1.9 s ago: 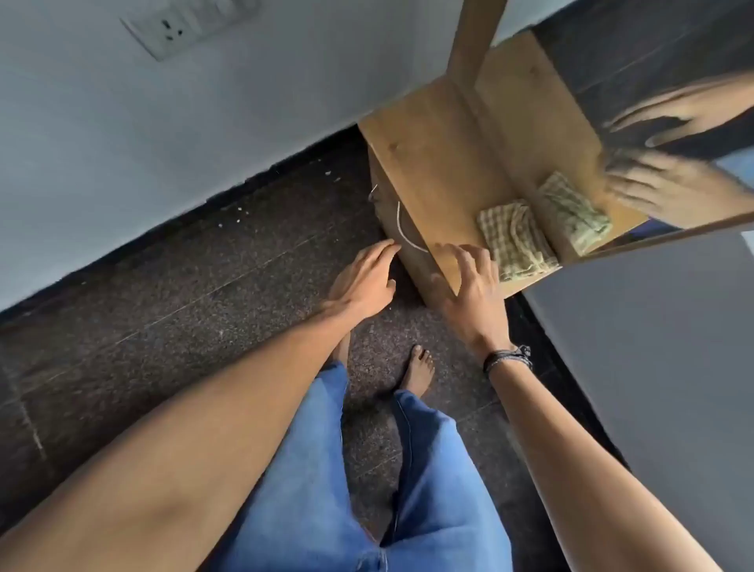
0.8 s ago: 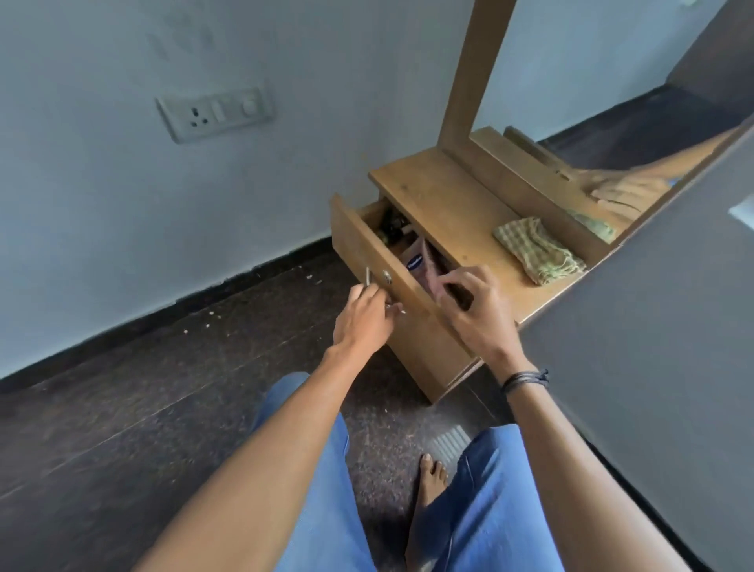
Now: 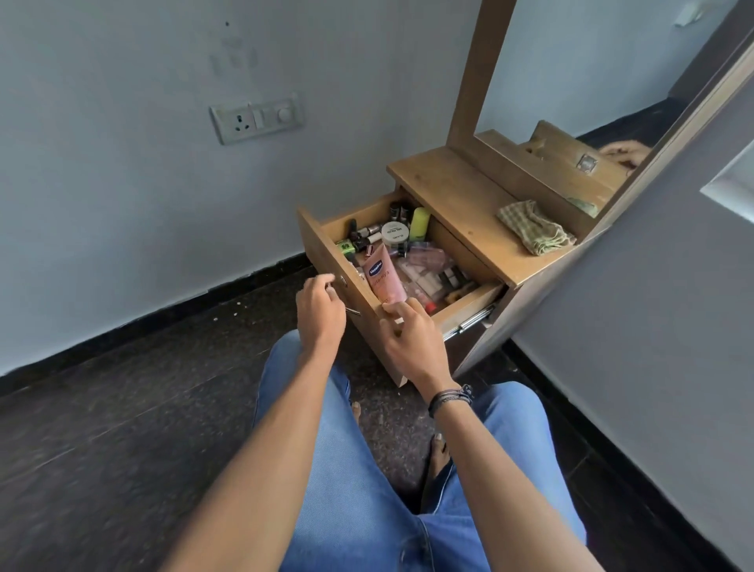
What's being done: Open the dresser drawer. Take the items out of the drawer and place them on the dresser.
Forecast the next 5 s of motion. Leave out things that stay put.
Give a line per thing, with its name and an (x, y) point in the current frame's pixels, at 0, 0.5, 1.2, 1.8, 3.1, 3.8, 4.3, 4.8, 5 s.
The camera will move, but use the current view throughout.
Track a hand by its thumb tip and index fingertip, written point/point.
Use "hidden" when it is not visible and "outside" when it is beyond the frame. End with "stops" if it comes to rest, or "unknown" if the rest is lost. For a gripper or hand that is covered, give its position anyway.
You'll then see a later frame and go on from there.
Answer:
flat translucent plastic case: (422, 280) (422, 280) (422, 280) (439, 254) (414, 248) (402, 244) (443, 173) (437, 158) (433, 167)
left hand: (325, 287)/(331, 275) (351, 280)/(350, 268) (402, 276)/(399, 270) (410, 281)/(398, 265) (400, 265)/(412, 247) (380, 248)/(398, 239) (379, 235)/(383, 222) (384, 242)/(384, 228) (384, 243)/(385, 231)
right hand: (384, 319)/(380, 312) (376, 325)/(374, 318) (427, 295)/(423, 292) (420, 291)/(420, 292) (425, 298)/(425, 272) (434, 282)/(432, 254) (480, 177)/(489, 158) (464, 190)/(457, 173) (452, 200)/(444, 186)

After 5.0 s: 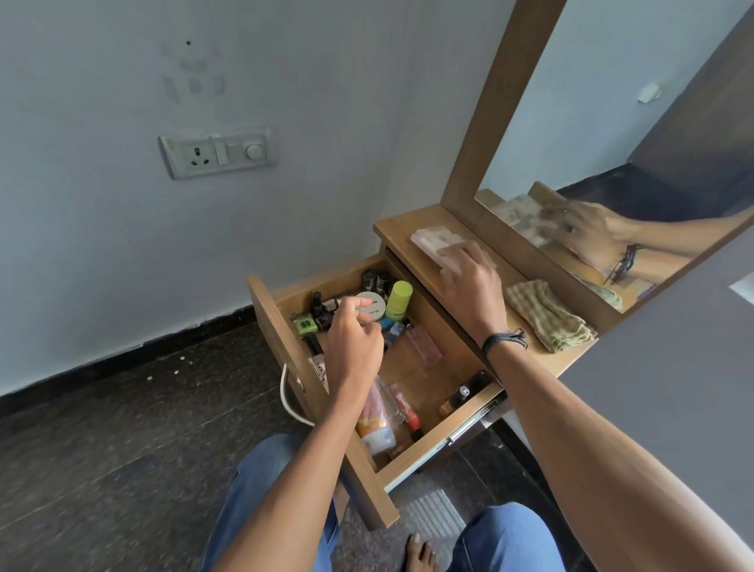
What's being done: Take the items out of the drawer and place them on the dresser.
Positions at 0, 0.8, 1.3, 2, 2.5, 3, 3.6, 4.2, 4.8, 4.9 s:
flat translucent plastic case: (442, 248) (458, 234) (450, 231) stops
pink Vaseline lotion tube: (372, 416) (372, 416) (372, 416) (372, 416) (372, 416) (372, 416) (366, 389) (429, 344) (462, 332) (453, 336)
left hand: (368, 325)/(370, 312) (373, 324)/(374, 305) (375, 325)/(374, 306) (376, 326)/(378, 308) (378, 327)/(380, 310) (338, 333)/(343, 299) (340, 327)/(342, 301) (380, 319)/(385, 314) (423, 322)/(422, 321) (415, 320)/(410, 315)
right hand: (452, 276)/(443, 258) (458, 270)/(440, 238) (456, 263)/(450, 244) (455, 258)/(451, 241) (449, 252)/(448, 235) (433, 273)/(425, 273) (353, 406)/(374, 379) (400, 371)/(430, 358) (435, 355)/(457, 328) (444, 356)/(467, 325)

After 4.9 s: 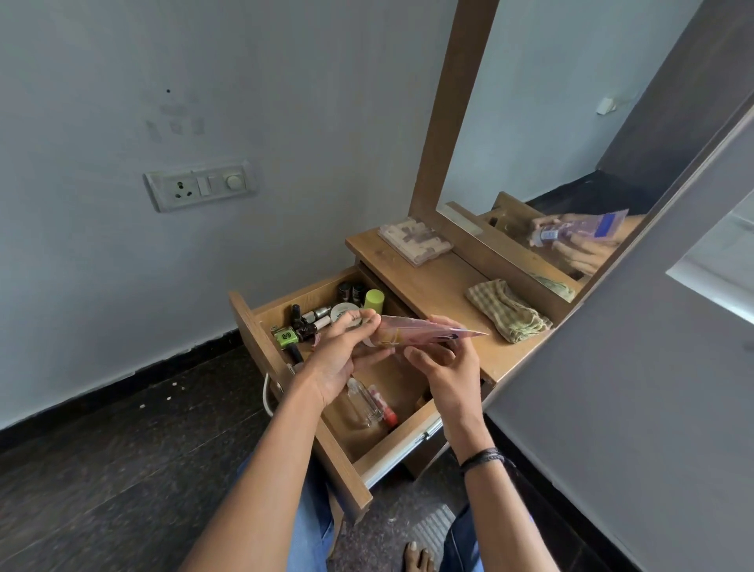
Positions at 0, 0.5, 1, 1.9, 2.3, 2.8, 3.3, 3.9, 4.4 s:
pink Vaseline lotion tube: (415, 331) (398, 331) (413, 275) (431, 228) stops
left hand: (380, 321)/(379, 318) (354, 315)/(344, 294) (343, 317)/(335, 302) (343, 320)/(334, 304) (343, 322)/(333, 306) (345, 324)/(334, 308) (356, 321)/(352, 309) (378, 312)/(364, 287) (373, 314)/(364, 287)
right hand: (408, 350)/(427, 322) (435, 341)/(437, 336) (441, 301)/(450, 295) (460, 251)/(465, 250) (464, 268)/(475, 262) (429, 293)/(424, 286) (424, 293)/(423, 285) stops

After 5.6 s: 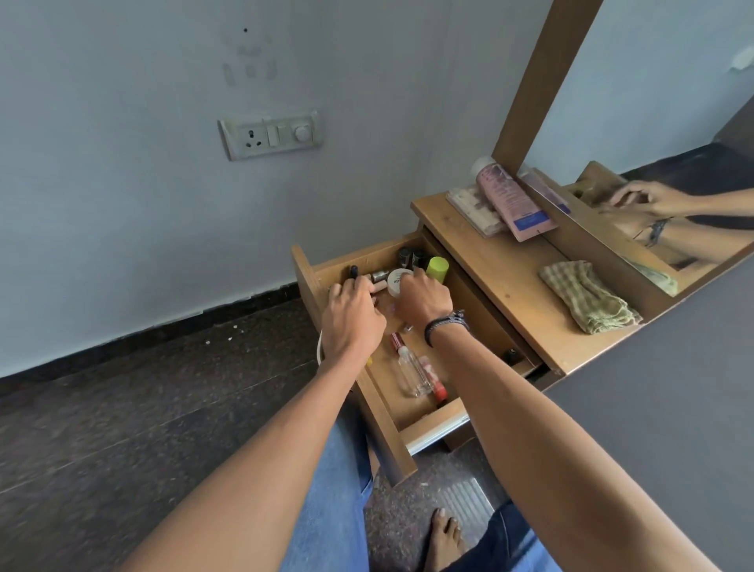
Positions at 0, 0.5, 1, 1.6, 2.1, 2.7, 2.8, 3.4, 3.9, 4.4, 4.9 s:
round white jar: (399, 282) (395, 282) (483, 257) (513, 245) (539, 241) stops
lime green bottle: (436, 270) (436, 270) (436, 270) (436, 270) (436, 270) (430, 281) (428, 275) (430, 268) (505, 231) (508, 225) (508, 225)
left hand: (367, 301)/(369, 285) (368, 298)/(368, 284) (370, 301)/(367, 284) (372, 302)/(369, 285) (373, 300)/(369, 285) (375, 298)/(370, 286) (374, 299)/(370, 285) (375, 299)/(369, 284) (374, 299)/(370, 286) (395, 320)/(387, 305) (409, 341)/(400, 328)
right hand: (400, 297)/(405, 283) (391, 293)/(406, 280) (470, 269)/(492, 250) (502, 267)/(507, 278) (492, 257)/(512, 263) (439, 273)/(434, 268) (436, 270)/(433, 266) (426, 264)/(438, 243) (500, 230)/(517, 216) (496, 250)/(504, 230) (458, 316)/(451, 314)

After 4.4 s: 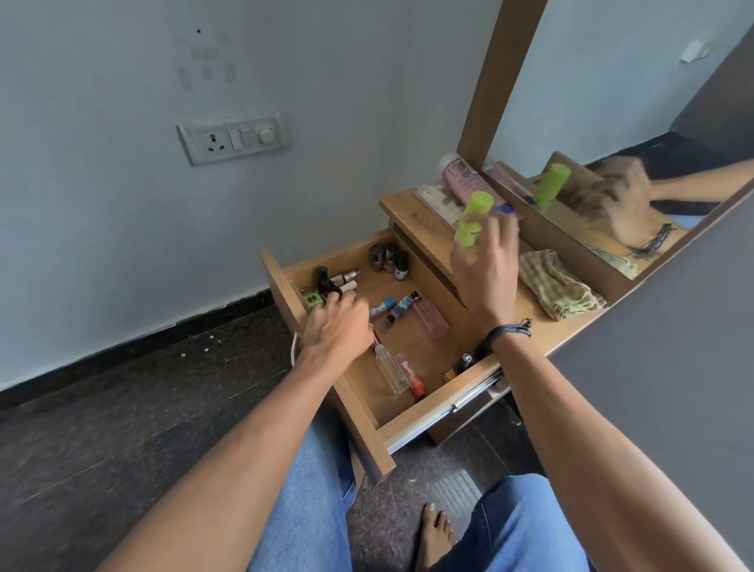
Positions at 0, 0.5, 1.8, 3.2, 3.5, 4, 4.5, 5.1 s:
pink perfume bottle with black nozzle: (430, 317) hidden (497, 241) (494, 242) (494, 241) (493, 241) stops
clear perfume bottle with pink top: (390, 367) (393, 375) (397, 353) (388, 397) (400, 393) (393, 394) (427, 254) (472, 227)
left hand: (368, 319)/(360, 305) (384, 339)/(375, 327) (413, 328)/(411, 310) (406, 376)/(407, 374) (420, 396)/(406, 382) (414, 387)/(396, 363) (441, 236)/(418, 231) (484, 231)/(460, 216)
right hand: (463, 242)/(469, 223) (431, 311)/(425, 309) (478, 256)/(501, 237) (478, 256)/(499, 239) (477, 257)/(499, 239) (478, 258)/(496, 241) (480, 254)/(496, 239) (479, 250)/(503, 236)

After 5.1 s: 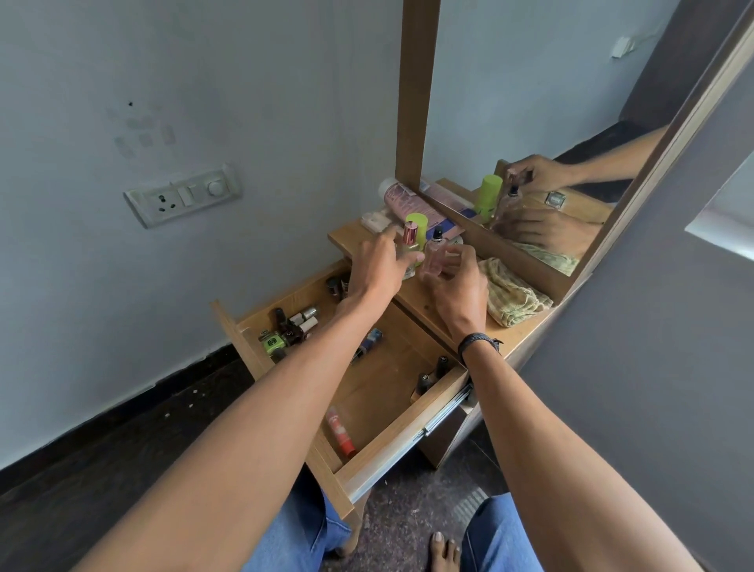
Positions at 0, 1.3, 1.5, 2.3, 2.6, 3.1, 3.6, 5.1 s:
small metallic pink cap: hidden hidden hidden (407, 265) (434, 252) (450, 217) (437, 222) (437, 226)
light blue lip balm tube: (339, 343) (339, 343) (339, 343) hidden hidden hidden (343, 333) (339, 299)
dark tube with blue cap: (369, 342) (369, 342) (369, 342) (369, 342) (369, 342) (369, 342) (369, 342) (354, 299)
left hand: (422, 252)/(399, 240) (314, 340)/(310, 326) (311, 347)/(311, 334) (404, 258)/(404, 261) (398, 253)/(402, 255) (357, 344)/(357, 340) (348, 350)/(344, 332) (354, 299)/(352, 299)
right hand: (422, 271)/(443, 253) (427, 273)/(432, 273) (428, 273)/(429, 272) (405, 277)/(408, 254) (425, 259)/(431, 245) (443, 221)/(444, 223) (432, 233)/(435, 230) (430, 288)/(431, 273)

